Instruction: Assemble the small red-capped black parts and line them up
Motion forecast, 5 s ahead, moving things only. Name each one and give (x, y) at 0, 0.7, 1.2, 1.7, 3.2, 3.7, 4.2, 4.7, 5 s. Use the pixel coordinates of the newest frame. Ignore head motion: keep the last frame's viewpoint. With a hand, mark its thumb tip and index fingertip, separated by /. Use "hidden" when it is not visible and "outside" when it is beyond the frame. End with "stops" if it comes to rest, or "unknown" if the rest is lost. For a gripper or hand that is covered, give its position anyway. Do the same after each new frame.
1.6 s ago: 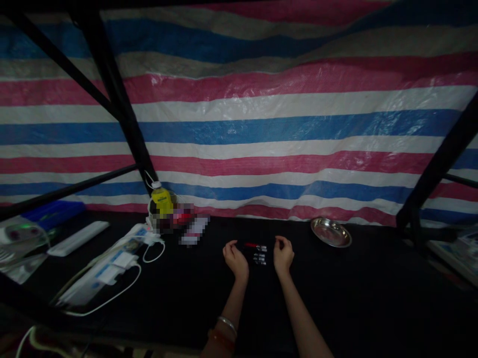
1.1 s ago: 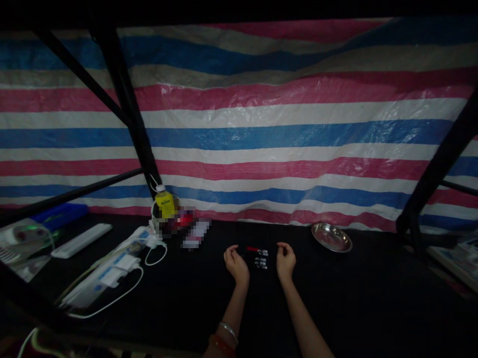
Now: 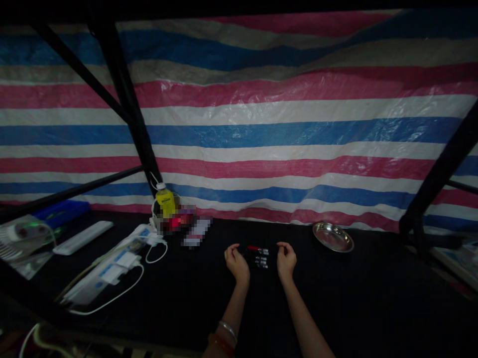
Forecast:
black marker pen: (258, 266) (258, 266) (258, 266) (258, 266) (258, 266) (258, 266) (259, 266) (275, 246) (279, 248)
right hand: (282, 247)/(278, 245) (282, 247)/(278, 245) (282, 247)/(278, 245) (282, 247)/(277, 245) (282, 247)/(277, 245) (264, 261)/(264, 259) (258, 268)/(259, 266) (278, 246)/(273, 252) (280, 246)/(275, 250)

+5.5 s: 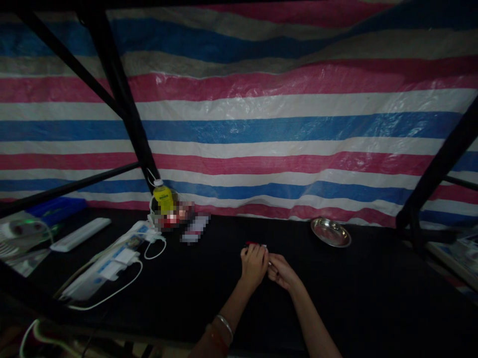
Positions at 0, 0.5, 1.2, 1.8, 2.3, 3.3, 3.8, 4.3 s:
black marker pen: (269, 263) (260, 265) stops
left hand: (267, 253)/(268, 252) (265, 256)/(262, 267) (265, 257)/(261, 258) (259, 251)/(254, 252) (243, 245)/(243, 245) (246, 248)/(245, 237) (246, 251)/(245, 240) (246, 246)/(245, 241)
right hand: (267, 252)/(269, 263) (290, 243)/(286, 244) (278, 250)/(277, 246) (272, 253)/(269, 248) (266, 257)/(265, 256) (269, 249)/(268, 251) (264, 254)/(262, 253) (265, 253)/(262, 250)

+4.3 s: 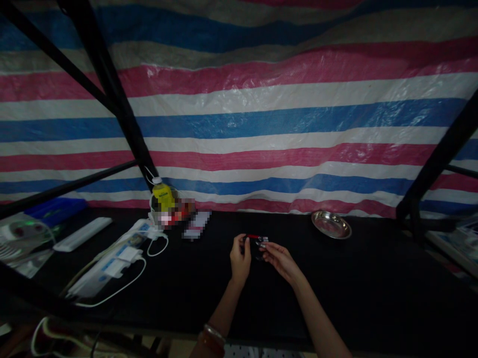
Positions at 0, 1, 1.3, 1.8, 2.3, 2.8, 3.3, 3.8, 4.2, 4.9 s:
black marker pen: (258, 245) (258, 245) (258, 245) (258, 245) (258, 245) (258, 245) (257, 245) (257, 246) (268, 230) (272, 235)
left hand: (247, 240)/(246, 236) (248, 241)/(247, 241) (247, 242)/(248, 242) (246, 244)/(247, 242) (245, 245)/(249, 245) (244, 245)/(247, 243) (245, 248)/(249, 243) (244, 245)/(246, 241) (236, 243)/(234, 238) (245, 240)/(242, 233)
right hand: (266, 247)/(263, 244) (284, 242)/(281, 240) (281, 245)/(278, 244) (280, 246)/(277, 243) (280, 246)/(277, 243) (277, 246)/(275, 243) (271, 246)/(268, 244) (268, 248)/(266, 245) (277, 238)/(276, 236) (276, 238)/(276, 241)

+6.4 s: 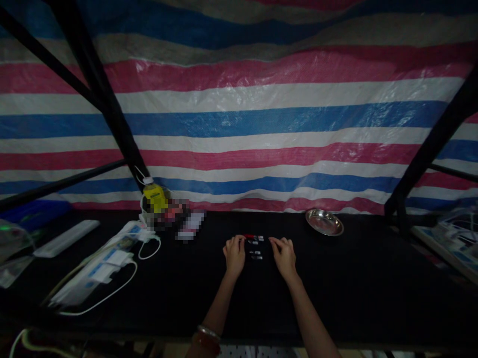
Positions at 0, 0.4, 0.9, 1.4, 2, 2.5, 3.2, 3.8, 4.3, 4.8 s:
black marker pen: (254, 240) (254, 240) (253, 241) (255, 230) (266, 233) (254, 240) (250, 239) (251, 240) stops
left hand: (242, 240)/(246, 241) (244, 241)/(248, 244) (244, 243)/(248, 245) (239, 239)/(241, 241) (238, 236)/(237, 237) (245, 238)/(240, 229) (243, 238)/(243, 237) (244, 243)/(248, 242) stops
right hand: (272, 242)/(269, 239) (271, 247)/(266, 245) (264, 244)/(261, 239) (265, 237)/(265, 236) (270, 236)/(268, 237) (260, 241)/(259, 245) (258, 249)/(254, 251) (257, 252)/(255, 254) (256, 251)/(255, 254) (261, 252)/(261, 254)

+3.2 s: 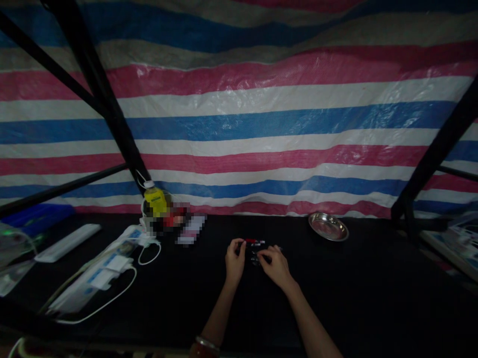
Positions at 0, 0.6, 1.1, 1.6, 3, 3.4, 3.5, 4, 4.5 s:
left hand: (245, 243)/(245, 242) (246, 248)/(250, 247) (248, 253)/(253, 247) (246, 254)/(253, 246) (252, 251)/(254, 244) (252, 251)/(254, 246) (252, 251)/(254, 246) (252, 251)/(253, 249) (238, 246)/(239, 243)
right hand: (260, 255)/(256, 256) (259, 257)/(257, 259) (258, 256)/(257, 260) (263, 258)/(264, 259) (266, 254)/(271, 240) (269, 254)/(271, 243) (271, 252)/(272, 243) (272, 250)/(272, 242) (266, 244)/(265, 237)

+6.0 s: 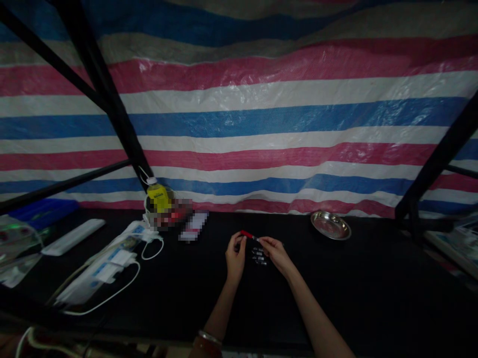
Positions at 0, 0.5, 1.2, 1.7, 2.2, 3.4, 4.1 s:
left hand: (245, 238)/(243, 233) (247, 242)/(247, 234) (250, 245)/(254, 240) stops
right hand: (260, 240)/(257, 241) (261, 240)/(258, 240) (273, 239)/(270, 236) (275, 242)/(272, 237) (273, 237)/(272, 245) (277, 240)/(272, 235) (274, 247)/(271, 247)

